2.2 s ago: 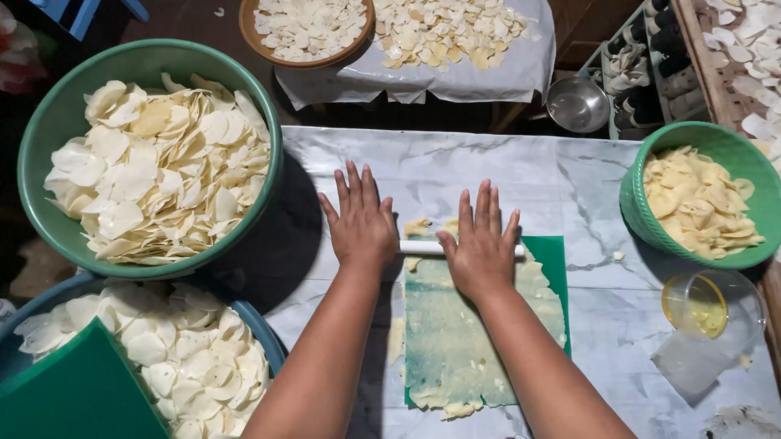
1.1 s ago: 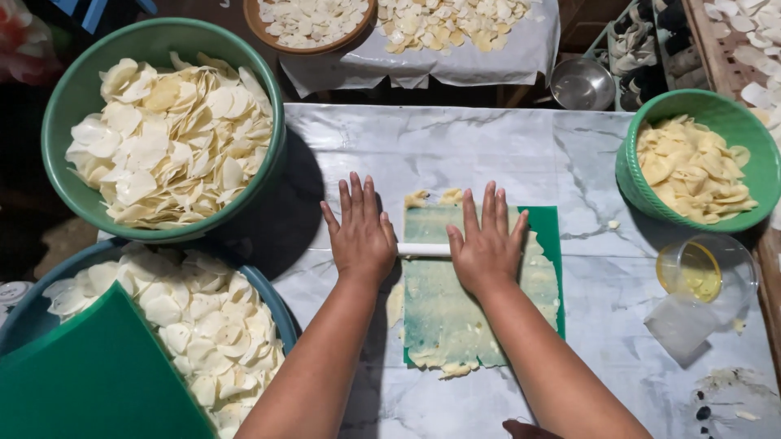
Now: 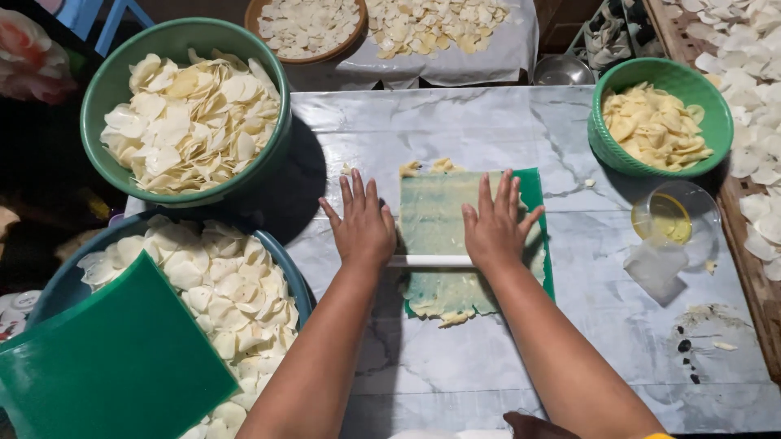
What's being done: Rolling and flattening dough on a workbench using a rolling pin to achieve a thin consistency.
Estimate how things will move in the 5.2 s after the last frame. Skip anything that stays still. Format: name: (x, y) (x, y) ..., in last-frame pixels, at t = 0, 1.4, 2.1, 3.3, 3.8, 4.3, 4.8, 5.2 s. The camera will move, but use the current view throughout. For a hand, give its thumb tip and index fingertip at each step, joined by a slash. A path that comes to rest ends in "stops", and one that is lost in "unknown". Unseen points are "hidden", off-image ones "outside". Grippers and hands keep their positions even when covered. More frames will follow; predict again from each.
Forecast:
white rolling pin: (437, 261) (442, 324) (452, 238) (487, 242) (550, 265) stops
left hand: (388, 209)/(372, 181) (407, 307)/(386, 275) (428, 246)/(405, 218) (452, 273)/(428, 235) (467, 288)/(449, 251) (469, 279)/(441, 244) stops
right hand: (465, 207)/(484, 178) (465, 311)/(478, 272) (468, 258)/(487, 221) (509, 260)/(499, 247) (612, 179)/(604, 180) (626, 111)/(624, 111) (628, 89)/(614, 89) (595, 120)/(597, 98)

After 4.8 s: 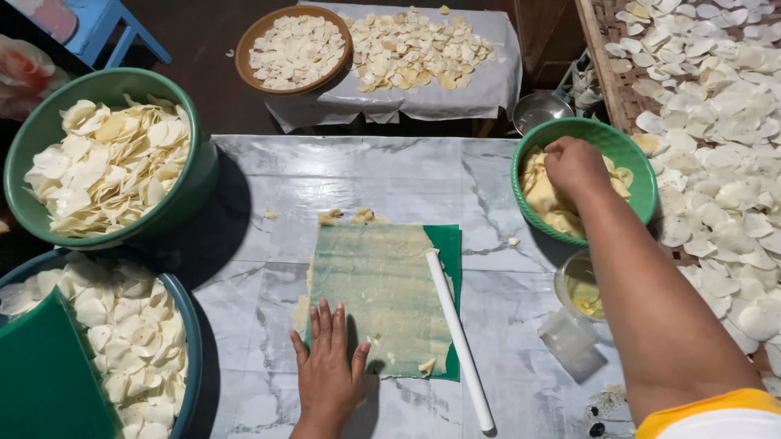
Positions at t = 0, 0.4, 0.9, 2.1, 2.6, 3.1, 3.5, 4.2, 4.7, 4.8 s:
white rolling pin: (459, 339) (459, 339) (455, 343) (336, 332) (410, 320) (417, 328) (421, 332) (425, 301) (420, 317) (420, 325)
handful of soft yellow dough slices: hidden hidden (578, 145) (421, 291) (428, 315) (432, 328) stops
left hand: (367, 342)/(339, 305) (367, 345)/(339, 308) (461, 350)/(463, 353) (340, 336)/(346, 308) (431, 330)/(439, 304) (416, 304)/(397, 267) (418, 329)/(406, 289) (406, 269)/(393, 235) (399, 292)/(387, 256) (396, 309)/(389, 271)
right hand: (555, 155)/(546, 152) (526, 183)/(530, 160) (567, 145)/(565, 137) (415, 298)/(428, 295) (438, 304)/(458, 312) (445, 309)/(468, 276) (441, 332)/(464, 297) (449, 286)/(474, 269) (451, 311)/(472, 281) (449, 328)/(473, 297)

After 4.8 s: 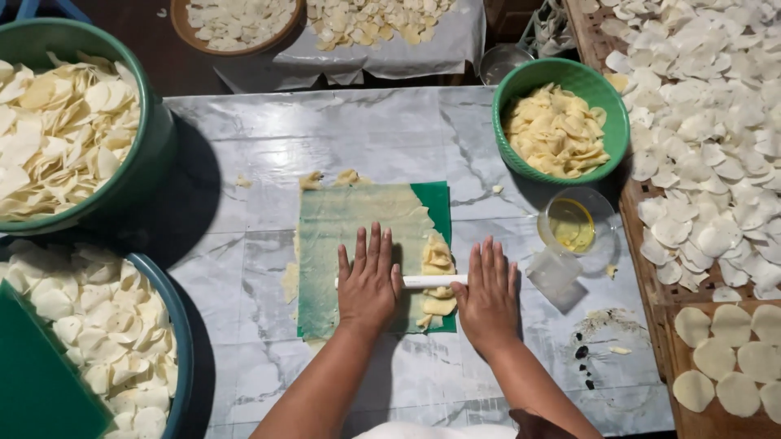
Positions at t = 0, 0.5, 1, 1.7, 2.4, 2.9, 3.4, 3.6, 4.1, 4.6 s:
white rolling pin: (422, 282) (424, 268) (435, 279) (432, 283) (433, 301) (433, 303) (432, 298) (434, 297) (434, 322) (432, 316)
translucent plastic piece: (554, 277) (554, 277) (554, 277) (559, 302) (569, 280) stops
left hand: (398, 268)/(388, 230) (399, 243)/(387, 208) (400, 248)/(388, 216) (398, 250)/(381, 216) (392, 286)/(381, 251) (392, 284)/(373, 243) (406, 260)/(379, 226) (406, 260)/(381, 227) (401, 299)/(390, 259) (394, 302)/(383, 263)
right hand: (454, 281)/(475, 247) (451, 262)/(475, 233) (473, 255)/(487, 277) (463, 262)/(482, 246) (478, 288)/(485, 261) (470, 283)/(490, 252) (460, 280)/(480, 291) (472, 267)/(481, 285) (467, 311)/(485, 280) (459, 308)/(480, 275)

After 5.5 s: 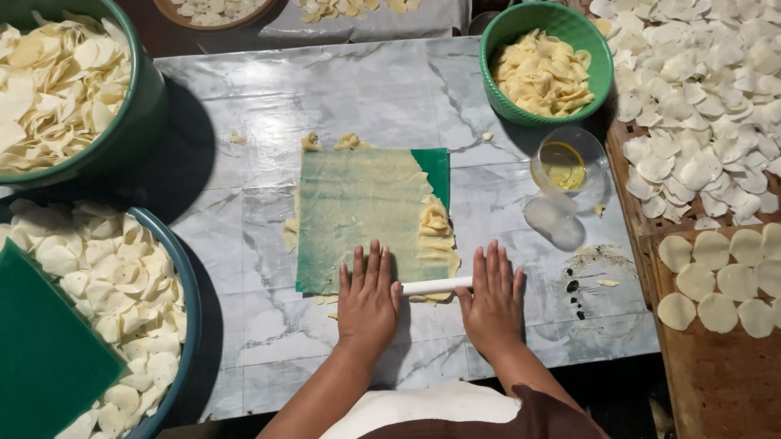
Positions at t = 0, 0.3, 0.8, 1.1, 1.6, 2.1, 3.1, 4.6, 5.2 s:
white rolling pin: (431, 287) (425, 253) (417, 248) (423, 251) (420, 236) (427, 251) (422, 269) (405, 208) (404, 184)
green mat covered with thin dough: (375, 219) (375, 219) (358, 225) stops
handful of soft yellow dough slices: (436, 244) (436, 244) (423, 229) stops
left hand: (398, 284)/(386, 250) (397, 210)/(376, 179) (378, 223)/(355, 192) (398, 275)/(392, 244) (402, 232)/(390, 205) (391, 257)/(397, 241) (396, 269)/(379, 234) (370, 211)/(356, 185) (377, 154)/(348, 117)
right hand: (456, 285)/(479, 251) (450, 215)/(471, 186) (415, 226)/(445, 192) (462, 250)/(453, 235) (437, 224)/(458, 193) (471, 254)/(457, 241) (440, 277)/(463, 238) (437, 214)/(434, 184) (421, 163)/(442, 169)

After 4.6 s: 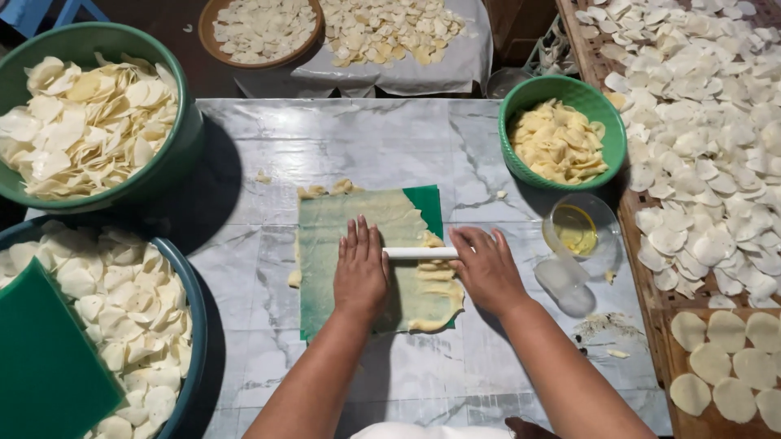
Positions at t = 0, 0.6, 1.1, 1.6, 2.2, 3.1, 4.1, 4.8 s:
white rolling pin: (420, 254) (421, 231) (422, 252) (420, 241) (425, 262) (424, 262) (428, 252) (423, 226)
left hand: (386, 254)/(374, 228) (396, 201)/(373, 165) (388, 235)/(381, 203) (391, 209)/(373, 178) (391, 248)/(382, 219) (391, 242)/(380, 210) (402, 259)/(398, 224) (406, 298)/(381, 259)
right hand: (451, 263)/(450, 233) (438, 212)/(458, 218) (451, 234)/(466, 248) (439, 215)/(456, 182) (455, 245)/(470, 256) (446, 248)/(468, 216) (448, 266)/(458, 232) (401, 219)/(402, 192)

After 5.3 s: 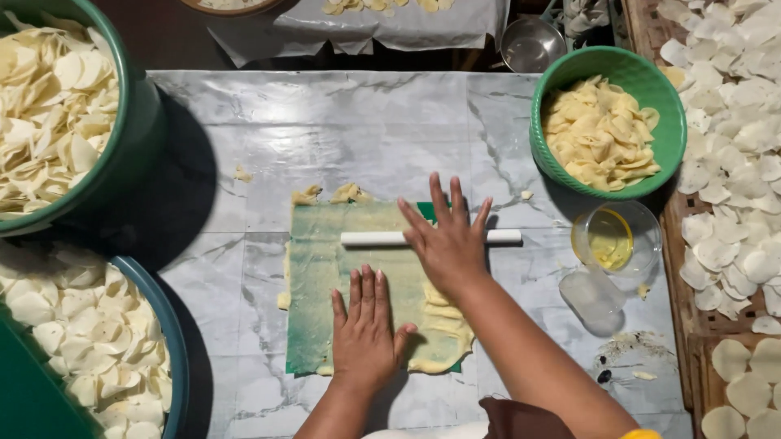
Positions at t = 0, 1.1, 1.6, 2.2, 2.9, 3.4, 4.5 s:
white rolling pin: (432, 238) (433, 277) (434, 256) (430, 249) (433, 230) (433, 227) (435, 211)
left hand: (415, 323)/(380, 274) (402, 282)/(392, 245) (411, 219)/(396, 182) (400, 220)/(385, 183) (411, 291)/(384, 251) (422, 289)/(385, 245) (413, 195)/(395, 165)
right hand: (405, 231)/(400, 197) (465, 299)/(470, 262) (457, 225)/(474, 192) (446, 228)/(467, 192) (413, 208)/(413, 173) (414, 209)/(419, 171) (441, 221)/(460, 179)

